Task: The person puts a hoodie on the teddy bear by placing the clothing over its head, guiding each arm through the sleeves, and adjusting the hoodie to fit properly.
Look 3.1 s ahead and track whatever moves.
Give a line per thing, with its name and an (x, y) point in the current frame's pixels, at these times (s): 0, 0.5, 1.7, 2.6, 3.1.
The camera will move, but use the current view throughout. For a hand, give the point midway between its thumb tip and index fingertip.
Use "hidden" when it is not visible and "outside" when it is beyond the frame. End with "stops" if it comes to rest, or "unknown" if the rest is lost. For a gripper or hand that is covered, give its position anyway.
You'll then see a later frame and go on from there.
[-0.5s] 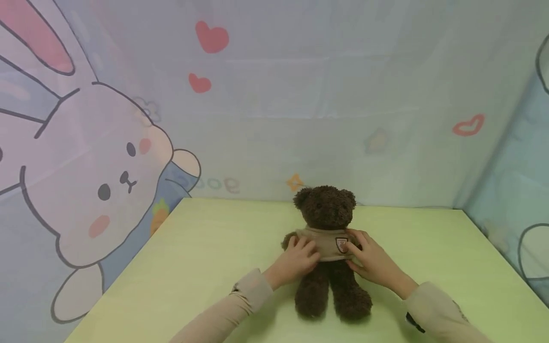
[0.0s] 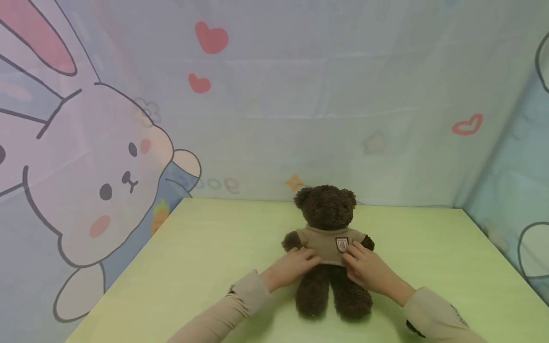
brown teddy bear in a beige hoodie: (329, 248) (328, 248) (328, 248) (323, 232) (324, 230)
left hand: (311, 257) (304, 255) (312, 259) (308, 245) (307, 242)
right hand: (336, 256) (341, 259) (335, 256) (334, 246) (335, 242)

